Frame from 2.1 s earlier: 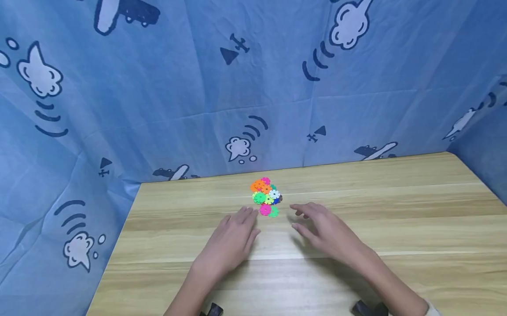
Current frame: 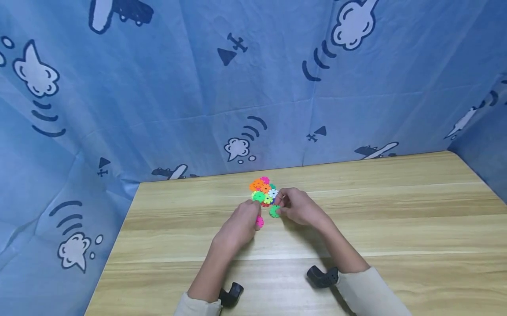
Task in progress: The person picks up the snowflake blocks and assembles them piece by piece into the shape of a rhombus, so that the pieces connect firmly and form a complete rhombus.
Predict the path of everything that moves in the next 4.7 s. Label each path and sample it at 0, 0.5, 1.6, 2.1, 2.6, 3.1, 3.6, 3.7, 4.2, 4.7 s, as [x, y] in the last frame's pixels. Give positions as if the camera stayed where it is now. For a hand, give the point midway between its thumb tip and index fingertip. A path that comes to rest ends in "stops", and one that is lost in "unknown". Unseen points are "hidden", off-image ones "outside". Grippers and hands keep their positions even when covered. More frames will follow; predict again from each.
pink snowflake block: [260, 223] [257, 221] [262, 211] [263, 209] [264, 207] [262, 207] [260, 207] [259, 207] stops
green snowflake block: [274, 212] [275, 211] [275, 203] [273, 202] [273, 202] [270, 202] [266, 202] [265, 202] stops
left hand: [266, 223] [263, 221] [268, 208] [270, 206] [271, 204] [270, 201] [268, 202] stops
right hand: [286, 210] [287, 208] [286, 201] [286, 200] [285, 199] [283, 200] [281, 201] [280, 201] [278, 202] [277, 204]

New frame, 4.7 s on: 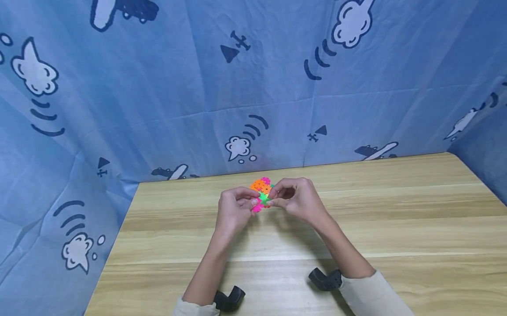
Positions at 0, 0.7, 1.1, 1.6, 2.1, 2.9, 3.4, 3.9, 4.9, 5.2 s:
pink snowflake block: [257, 206] [255, 202] [254, 199] [258, 194] stops
green snowflake block: [264, 199] [262, 196] [263, 194] [267, 189] stops
right hand: [278, 202] [275, 199] [278, 192] [281, 195] [283, 199] [286, 196] [287, 194] [289, 191] stops

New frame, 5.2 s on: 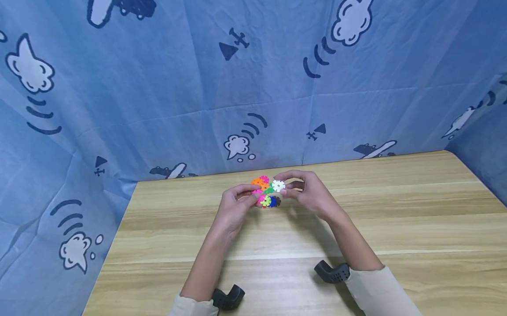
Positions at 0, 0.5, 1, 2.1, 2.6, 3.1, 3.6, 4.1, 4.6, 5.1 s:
pink snowflake block: [258, 194] [258, 193] [258, 193] [259, 206] [259, 207] [259, 207] [259, 208] [259, 207] [256, 206] [250, 202]
green snowflake block: [269, 190] [268, 192] [268, 192] [266, 199] [268, 201] [268, 202] [267, 205] [268, 203] [264, 201] [257, 197]
white snowflake block: [278, 185] [277, 187] [276, 189] [276, 194] [275, 197] [275, 199] [275, 201] [277, 201] [273, 199] [262, 189]
left hand: [269, 191] [270, 192] [269, 191] [271, 198] [271, 199] [271, 199] [272, 201] [273, 199] [270, 197] [261, 190]
right hand: [287, 187] [285, 188] [284, 190] [286, 196] [285, 199] [284, 201] [284, 203] [286, 203] [283, 202] [283, 196]

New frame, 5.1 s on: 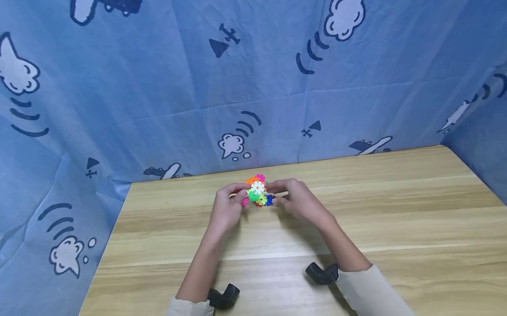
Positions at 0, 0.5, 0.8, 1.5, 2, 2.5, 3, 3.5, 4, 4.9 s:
white snowflake block: [257, 188] [261, 189] [267, 191] [265, 192] [264, 192] [262, 191] [259, 193] [259, 196] stops
brown snowflake block: hidden hidden hidden hidden hidden [267, 204] [269, 197] [270, 193] [270, 191] [268, 189]
blue snowflake block: [269, 201] [269, 201] [269, 204] [266, 209] [267, 207] [268, 225] stops
left hand: [257, 189] [262, 194] [267, 197] [266, 195] [267, 190] [266, 189] [266, 190] stops
right hand: [279, 194] [279, 204] [281, 207] [279, 205] [281, 204] [282, 203] [284, 198] [285, 193] [284, 190] [279, 188]

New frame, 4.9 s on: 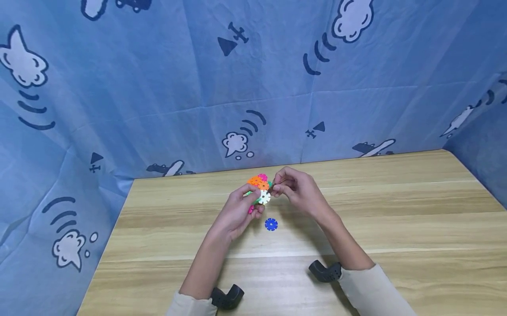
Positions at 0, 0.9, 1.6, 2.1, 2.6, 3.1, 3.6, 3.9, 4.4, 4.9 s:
pink snowflake block: [251, 209] [249, 208] [247, 205] [254, 204] [260, 204] [259, 200] [259, 199] [261, 199] [264, 198] [266, 199]
green snowflake block: [257, 202] [254, 201] [252, 196] [255, 195] [259, 194] [257, 191] [258, 190] [259, 191] [261, 188] [264, 189]
white snowflake block: [264, 197] [261, 194] [256, 187] [256, 185] [256, 185] [254, 183] [256, 183] [256, 183] [260, 179] [262, 179]
brown snowflake block: [271, 189] [267, 187] [259, 177] [256, 175] [252, 175] [249, 173] [252, 173] [252, 173] [257, 170] [260, 170]
blue snowflake block: [271, 225] [271, 225] [271, 225] [270, 224] [271, 219] [272, 213] [272, 202] [274, 195] [274, 189] [272, 190]
left hand: [270, 193] [267, 190] [262, 186] [263, 187] [264, 188] [262, 186] [263, 185] [264, 185] [268, 185] [271, 185]
right hand: [282, 187] [280, 187] [278, 204] [276, 223] [281, 222] [282, 212] [284, 201] [284, 194] [285, 189] [283, 190]

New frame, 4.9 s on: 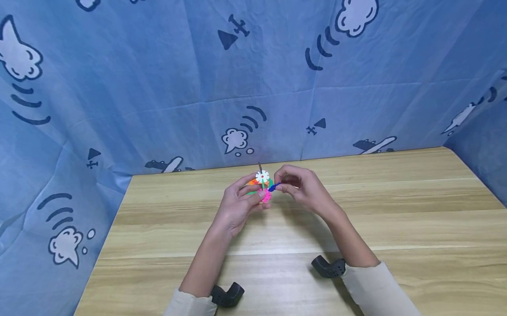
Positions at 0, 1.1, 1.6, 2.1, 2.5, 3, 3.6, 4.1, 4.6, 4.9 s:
pink snowflake block: [266, 197] [264, 200] [260, 195] [256, 194] [257, 194] [257, 195] [258, 196] [260, 197] stops
green snowflake block: [264, 186] [262, 188] [256, 184] [247, 187] [250, 186] [249, 186] [251, 186] [254, 188] stops
white snowflake block: [262, 176] [261, 178] [254, 174] [240, 179] [242, 177] [242, 178] [244, 179] [247, 179] [252, 178] [253, 178]
brown snowflake block: [260, 167] [259, 167] [251, 164] [231, 172] [234, 170] [234, 171] [237, 171] [241, 171] [248, 169] [251, 169]
blue snowflake block: [273, 188] [266, 192] [262, 188] [255, 185] [257, 183] [257, 183] [258, 185] [262, 186] [264, 188] [266, 189]
green snowflake block: [253, 192] [253, 192] hidden hidden hidden [266, 204] [269, 197] [272, 187] stops
yellow snowflake block: hidden hidden hidden hidden [266, 202] [266, 211] [273, 213] stops
right hand: [283, 187] [279, 192] [279, 186] [271, 203] [276, 202] [275, 209] [282, 196] [284, 186] [284, 181] [282, 180]

